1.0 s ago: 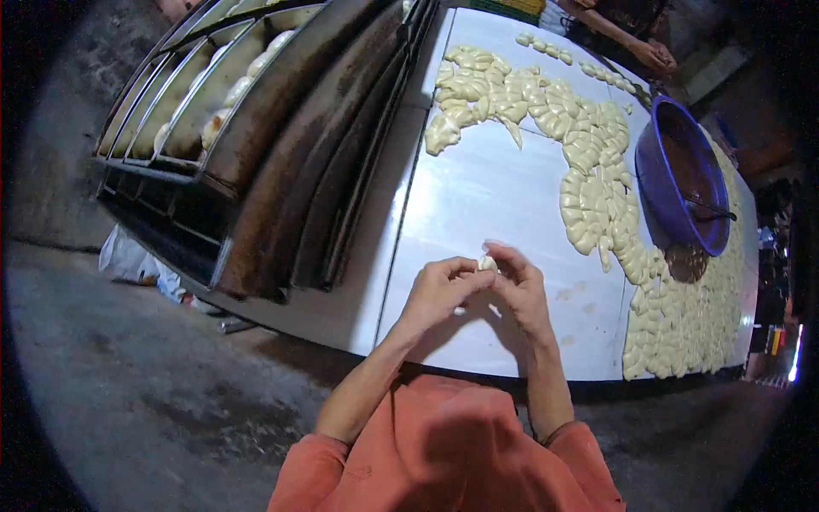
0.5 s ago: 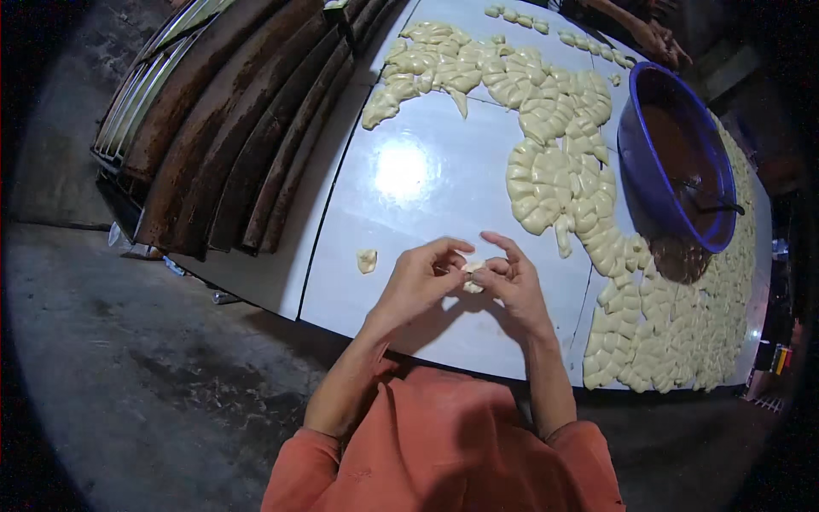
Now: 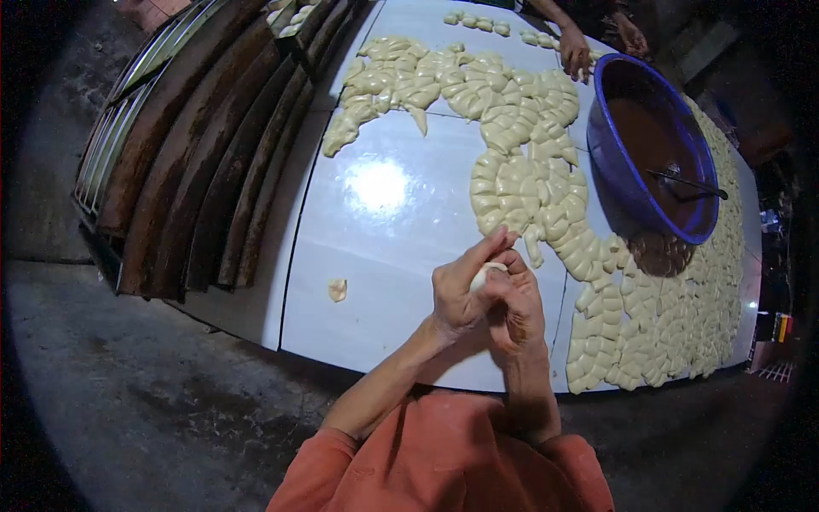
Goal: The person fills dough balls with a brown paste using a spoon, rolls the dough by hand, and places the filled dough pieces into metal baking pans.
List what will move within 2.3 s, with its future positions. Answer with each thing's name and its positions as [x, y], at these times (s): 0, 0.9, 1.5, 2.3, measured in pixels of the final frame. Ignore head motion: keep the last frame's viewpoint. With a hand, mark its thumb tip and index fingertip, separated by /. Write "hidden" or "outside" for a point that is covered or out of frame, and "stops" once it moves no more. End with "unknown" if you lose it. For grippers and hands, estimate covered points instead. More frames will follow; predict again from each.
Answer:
small pale dough piece: [485, 275] [507, 241] [520, 221] [415, 247]
left hand: [507, 291]/[490, 219] [470, 290]/[472, 273] [494, 220]/[520, 229] [403, 223]/[412, 221]
right hand: [492, 271]/[490, 255] [626, 188]/[624, 187] [539, 191]/[532, 189] [421, 239]/[418, 225]

